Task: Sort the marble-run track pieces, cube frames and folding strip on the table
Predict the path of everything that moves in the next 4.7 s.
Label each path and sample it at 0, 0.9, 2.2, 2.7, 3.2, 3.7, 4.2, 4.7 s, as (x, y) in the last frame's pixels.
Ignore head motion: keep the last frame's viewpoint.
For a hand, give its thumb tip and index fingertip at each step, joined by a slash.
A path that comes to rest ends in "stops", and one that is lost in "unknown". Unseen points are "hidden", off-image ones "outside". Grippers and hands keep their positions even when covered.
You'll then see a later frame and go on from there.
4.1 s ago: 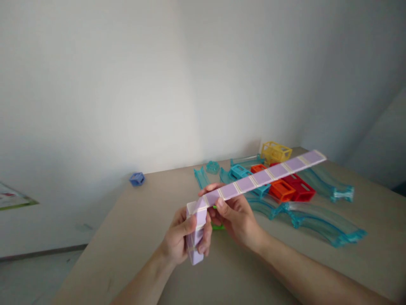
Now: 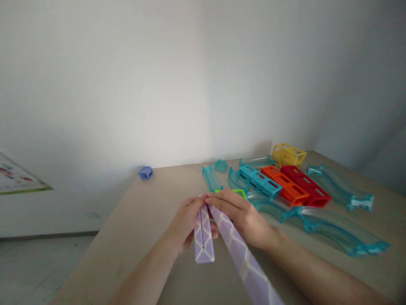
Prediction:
lilac folding snake strip: (219, 227) (201, 208) (194, 192) (200, 200) (204, 208) (203, 201) (203, 195) (201, 195)
left hand: (210, 195)/(213, 205) (198, 186)/(194, 186) (202, 193)/(194, 193) (209, 204)/(201, 197) (202, 192)/(196, 191) (202, 198)/(194, 194) (218, 214)/(210, 196) (213, 211)/(207, 197)
right hand: (217, 213)/(204, 200) (207, 213)/(208, 217) (209, 219)/(215, 225) (212, 207)/(209, 230) (209, 228)/(207, 209) (213, 208)/(212, 214) (216, 198)/(218, 210) (215, 201)/(218, 215)

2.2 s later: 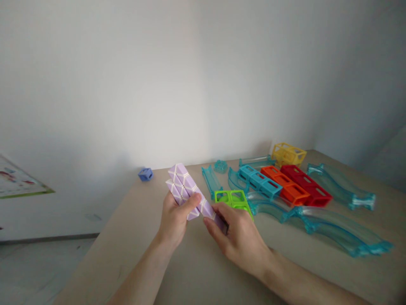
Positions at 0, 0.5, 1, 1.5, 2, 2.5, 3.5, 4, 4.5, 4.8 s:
lilac folding snake strip: (192, 193) (198, 201) (202, 209) (201, 202) (200, 196) (198, 196) (213, 207) (209, 202) (205, 193) (204, 192)
left hand: (200, 194)/(192, 194) (206, 205)/(199, 198) (200, 193)/(194, 192) (200, 199)/(192, 195) (216, 215)/(208, 197) (210, 211)/(204, 198) (207, 225)/(216, 211) (207, 225)/(214, 211) (214, 221)/(212, 197) (217, 219)/(211, 191)
right hand: (207, 220)/(213, 226) (210, 208)/(208, 232) (207, 229)/(205, 210) (211, 209)/(210, 215) (214, 199)/(216, 211) (212, 202)/(216, 216) (212, 234)/(210, 231) (211, 227)/(214, 207) (210, 213)/(215, 212) (210, 205)/(214, 207)

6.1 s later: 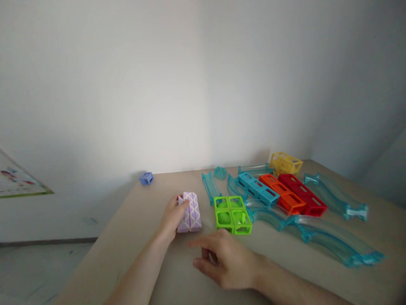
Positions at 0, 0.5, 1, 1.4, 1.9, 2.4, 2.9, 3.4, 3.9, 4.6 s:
lilac folding snake strip: (189, 213) (201, 216) stops
small periwinkle cube frame: (147, 179) (147, 179) (149, 175) (177, 174) (196, 175) stops
left hand: (188, 199)/(187, 197) (167, 191)/(165, 186) (157, 175)/(144, 169) (179, 174)/(172, 177) (198, 176)/(194, 178) (178, 196)/(180, 196) (192, 201)/(192, 201) (198, 198)/(198, 202) (191, 198)/(192, 201) (180, 190)/(182, 194)
right hand: (198, 265)/(187, 248) (195, 281)/(184, 272) (189, 277)/(182, 264) (185, 275)/(179, 261) (187, 272)/(180, 262) (197, 276)/(186, 268) (200, 265)/(197, 258) (206, 265)/(211, 274) (201, 260)/(200, 264) (204, 254)/(202, 257)

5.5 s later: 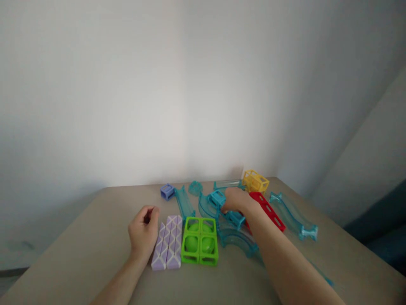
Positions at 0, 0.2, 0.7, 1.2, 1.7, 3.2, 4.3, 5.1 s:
cyan cube frame: (217, 198) (219, 190) (170, 219) (148, 210) (152, 214) (155, 213) (155, 214) (155, 217)
cyan cube frame: (225, 211) (227, 200) (185, 217) (181, 189) (182, 205) (188, 233) stops
cyan cube frame: (237, 219) (239, 208) (197, 216) (192, 208) (191, 187) (211, 227) stops
orange cube frame: (242, 201) (242, 201) (242, 201) (242, 201) (242, 201) (235, 183) (233, 193) (223, 192)
orange cube frame: (250, 211) (250, 211) (250, 211) (250, 211) (250, 211) (240, 195) (242, 207) (224, 205)
orange cube frame: (259, 225) (259, 225) (259, 225) (259, 225) (259, 225) (248, 211) (254, 216) (235, 210)
yellow double cube frame: (256, 181) (256, 181) (256, 181) (256, 181) (256, 181) (240, 175) (228, 179) (228, 179)
left hand: (157, 209)/(158, 213) (160, 215)/(160, 221) (160, 215)/(169, 217) (142, 213)/(152, 208) (157, 214)/(159, 208) (162, 211)/(164, 208) (163, 212)/(164, 209) (162, 214)/(163, 205)
right hand: (223, 206)/(228, 201) (225, 195)/(229, 193) (191, 224)/(181, 210) (187, 191)/(188, 189) (188, 187)/(192, 184) (244, 188)/(242, 186) (239, 203)/(236, 191) (228, 198)/(222, 191)

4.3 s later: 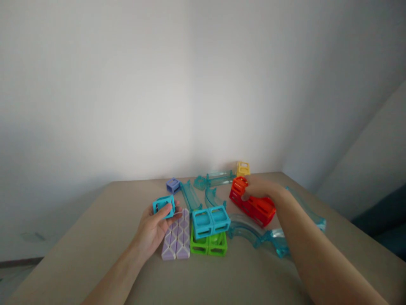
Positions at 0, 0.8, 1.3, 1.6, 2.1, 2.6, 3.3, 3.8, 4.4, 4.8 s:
cyan cube frame: (164, 207) (164, 209) (163, 208) (163, 208) (166, 210) (157, 210) (160, 212) (173, 269) (124, 225) (125, 224)
cyan cube frame: (202, 223) (202, 223) (202, 223) (202, 223) (202, 223) (202, 221) (197, 204) (191, 216) (134, 192) (132, 195)
cyan cube frame: (219, 219) (219, 219) (219, 219) (219, 219) (219, 219) (215, 218) (214, 197) (200, 194) (201, 185) (195, 194)
orange cube frame: (239, 186) (230, 185) (231, 176) (229, 170) (184, 206) (177, 203) (179, 209) (181, 242) (128, 206) (128, 207)
orange cube frame: (252, 199) (237, 193) stops
orange cube frame: (266, 208) (251, 194) stops
left hand: (172, 205)/(173, 201) (171, 206)/(171, 198) (171, 206)/(171, 197) (172, 207)/(170, 197) (179, 221)/(173, 199) (172, 211)/(168, 197) (174, 214)/(173, 201) (184, 224)/(194, 222) (137, 194)/(138, 203) (131, 193)/(131, 188)
right hand: (245, 196)/(242, 185) (234, 191)/(228, 184) (228, 178)/(231, 176) (224, 175)/(225, 167) (182, 220)/(182, 192) (213, 232)/(206, 214) (204, 204)/(201, 185) (189, 191)/(194, 184) (200, 177)/(199, 174) (194, 191)/(193, 185)

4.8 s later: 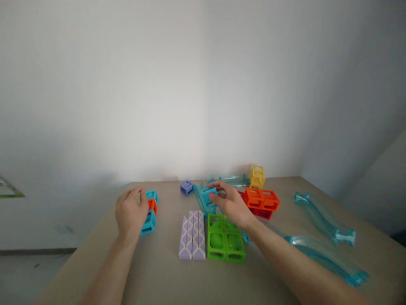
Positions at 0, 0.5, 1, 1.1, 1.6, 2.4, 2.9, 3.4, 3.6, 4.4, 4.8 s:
cyan cube frame: (210, 197) (200, 210) (202, 210) (201, 209) (199, 208) (187, 212) (174, 203) (179, 206) (179, 206) (167, 199) (152, 192)
orange cube frame: (254, 198) (254, 198) (251, 195) (252, 192) (242, 187) (207, 214) (193, 201) (197, 203) (197, 203) (183, 200) (165, 193)
orange cube frame: (270, 200) (270, 200) hidden hidden hidden (223, 219) (225, 222) (230, 222) stops
red cube frame: (242, 197) (242, 197) (242, 197) (242, 197) (242, 197) (242, 197) (242, 197) (234, 195) (240, 194) (201, 203) (181, 197)
red double cube frame: (263, 213) (263, 213) (263, 213) (263, 213) (263, 213) (263, 213) (263, 213) (253, 209) (260, 207) (227, 211) (222, 216)
left hand: (150, 194)/(149, 189) (201, 220)/(196, 205) (202, 219)/(198, 208) (201, 217)/(197, 208) (200, 215)/(196, 207) (199, 222)/(193, 212) (183, 201)/(182, 200) (188, 205)/(189, 203) (188, 205)/(188, 203) (187, 206)/(176, 191) (174, 199)/(163, 189)
right hand: (208, 194)/(207, 188) (205, 215)/(205, 191) (260, 207)/(258, 199) (257, 205)/(258, 198) (245, 196)/(242, 187) (212, 236)/(216, 219) (219, 228)/(213, 202) (240, 203)/(244, 199) (249, 198)/(250, 196) (217, 204)/(214, 206) (213, 200)/(222, 218)

